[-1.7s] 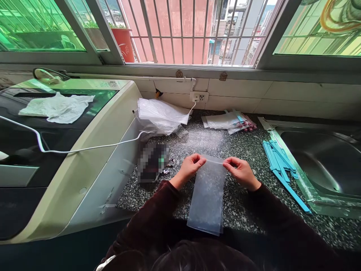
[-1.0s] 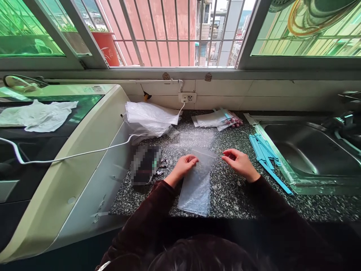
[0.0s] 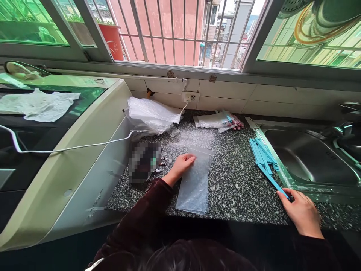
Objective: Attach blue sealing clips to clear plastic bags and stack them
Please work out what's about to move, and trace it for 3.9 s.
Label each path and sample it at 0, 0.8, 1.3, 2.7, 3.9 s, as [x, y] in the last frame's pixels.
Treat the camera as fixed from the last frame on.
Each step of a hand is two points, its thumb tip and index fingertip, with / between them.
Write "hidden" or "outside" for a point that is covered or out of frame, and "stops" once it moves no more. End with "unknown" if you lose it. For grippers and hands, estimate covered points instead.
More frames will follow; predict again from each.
blue sealing clip: [275, 183] [215, 150] [200, 150] [200, 157] [204, 158]
left hand: [196, 158]/[196, 160] [196, 157]/[196, 159] [196, 156]/[196, 157] [198, 155]/[196, 162] [191, 151]/[197, 160]
right hand: [278, 189]/[280, 191] [225, 158]/[226, 157] [211, 158]/[211, 158] [204, 164]/[206, 159] [210, 161]/[208, 159]

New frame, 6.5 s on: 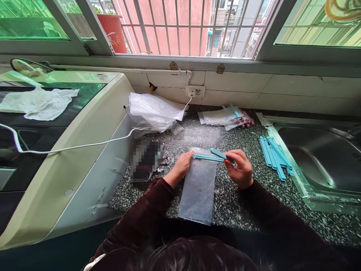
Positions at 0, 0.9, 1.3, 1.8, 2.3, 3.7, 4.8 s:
narrow folded clear plastic bag: [199, 186] [197, 183] [197, 182] [196, 181] [196, 181] [193, 179] [200, 178]
blue sealing clip: [214, 157] [220, 156] [226, 154] [227, 153] [227, 151] [225, 158] [235, 149]
left hand: [196, 150]/[199, 159] [193, 146]/[194, 157] [190, 146]/[193, 155] [188, 144]/[191, 152] [187, 143]/[189, 152] [188, 144]/[188, 153] [196, 154]/[196, 155]
right hand: [225, 159]/[223, 155] [235, 157]/[235, 153] [237, 156]/[239, 150] [241, 153]/[241, 148] [244, 151]/[243, 148] [222, 160]/[224, 157] [230, 151]/[231, 149]

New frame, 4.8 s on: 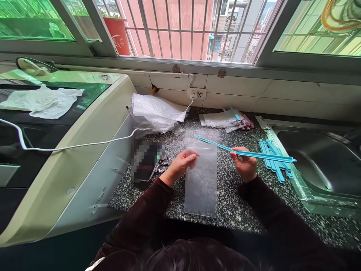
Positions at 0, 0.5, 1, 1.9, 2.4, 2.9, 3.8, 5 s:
narrow folded clear plastic bag: [201, 179] [202, 184] [200, 183] [199, 183] [200, 183] [200, 186] [200, 187] [196, 192]
blue sealing clip: [235, 151] [225, 159] [223, 160] [219, 159] [204, 157] [204, 158] [203, 159] [208, 166]
left hand: [197, 155]/[197, 156] [200, 156]/[202, 159] [199, 154]/[197, 162] [199, 154]/[196, 158] [201, 157]/[198, 162] [202, 159]/[197, 165] [204, 160]/[195, 166] [204, 163]/[199, 168]
right hand: [231, 153]/[231, 151] [223, 160]/[223, 158] [222, 162]/[222, 160] [226, 161]/[227, 158] [222, 164]/[223, 159] [219, 164]/[216, 160] [216, 164]/[211, 160] [218, 164]/[216, 153]

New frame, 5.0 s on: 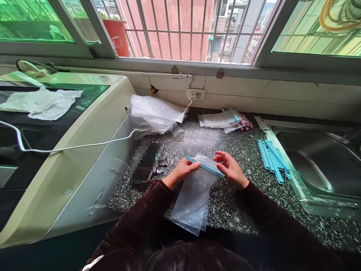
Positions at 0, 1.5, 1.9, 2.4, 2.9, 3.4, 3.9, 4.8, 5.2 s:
narrow folded clear plastic bag: [194, 193] [198, 184] [201, 184] [197, 190] [199, 182] [198, 181] [210, 151] [211, 120] [211, 119]
blue sealing clip: [206, 167] [209, 159] [211, 157] [205, 163] [202, 157] [202, 157] [217, 134] [224, 116] [226, 115]
left hand: [202, 163]/[197, 169] [205, 168]/[201, 174] [205, 173]/[201, 180] [199, 159]/[196, 163] [194, 154]/[188, 161] [195, 154]/[190, 160] [205, 154]/[203, 155] [195, 122]/[194, 120] [196, 116]/[194, 114]
right hand: [216, 164]/[214, 154] [215, 166]/[219, 167] [218, 164]/[220, 165] [213, 168]/[213, 165] [212, 166]/[213, 167] [215, 162]/[214, 160] [227, 143]/[228, 143] [225, 123]/[228, 126] [226, 120]/[228, 124]

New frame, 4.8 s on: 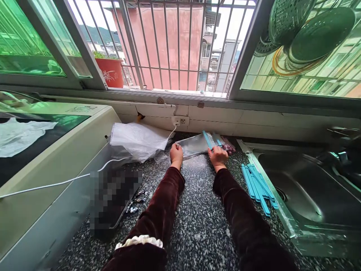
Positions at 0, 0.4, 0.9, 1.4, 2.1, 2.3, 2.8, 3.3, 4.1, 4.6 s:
wide translucent plastic bag: hidden hidden hidden [140, 138] [149, 139] [147, 133] [182, 184] [196, 221] [198, 214] [199, 212]
left hand: [180, 147]/[180, 145] [181, 141]/[179, 139] [181, 142]/[180, 139] [175, 153]/[178, 151] [130, 136]/[132, 128] [120, 131]/[122, 128] [141, 203]/[146, 200] [161, 258]/[164, 260] [181, 231]/[183, 216] [188, 228]/[190, 211]
right hand: [209, 148]/[212, 151] [210, 145]/[213, 149] [209, 144]/[214, 148] [193, 145]/[193, 146] [163, 127]/[160, 128] [170, 124]/[167, 124] [223, 187]/[216, 186] [250, 255]/[236, 254] [216, 188]/[217, 191] [216, 187]/[217, 190]

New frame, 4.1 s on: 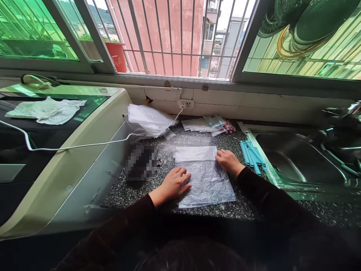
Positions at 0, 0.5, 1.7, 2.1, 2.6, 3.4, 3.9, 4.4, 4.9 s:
wide translucent plastic bag: [203, 176] [204, 175] [201, 171] [198, 178] [194, 174] [198, 181] [203, 180] [203, 177] [202, 173]
left hand: [190, 185]/[191, 176] [196, 183]/[197, 174] [187, 180]/[189, 173] [165, 170]/[170, 167] [181, 160]/[181, 154] [182, 156]/[183, 157] [190, 161]/[190, 163] [190, 159]/[193, 157] [193, 163]/[195, 158]
right hand: [218, 158]/[218, 160] [218, 157]/[219, 160] [232, 168]/[229, 169] [232, 184]/[229, 185] [224, 183]/[224, 181] [213, 154]/[214, 156] [217, 152]/[218, 153] stops

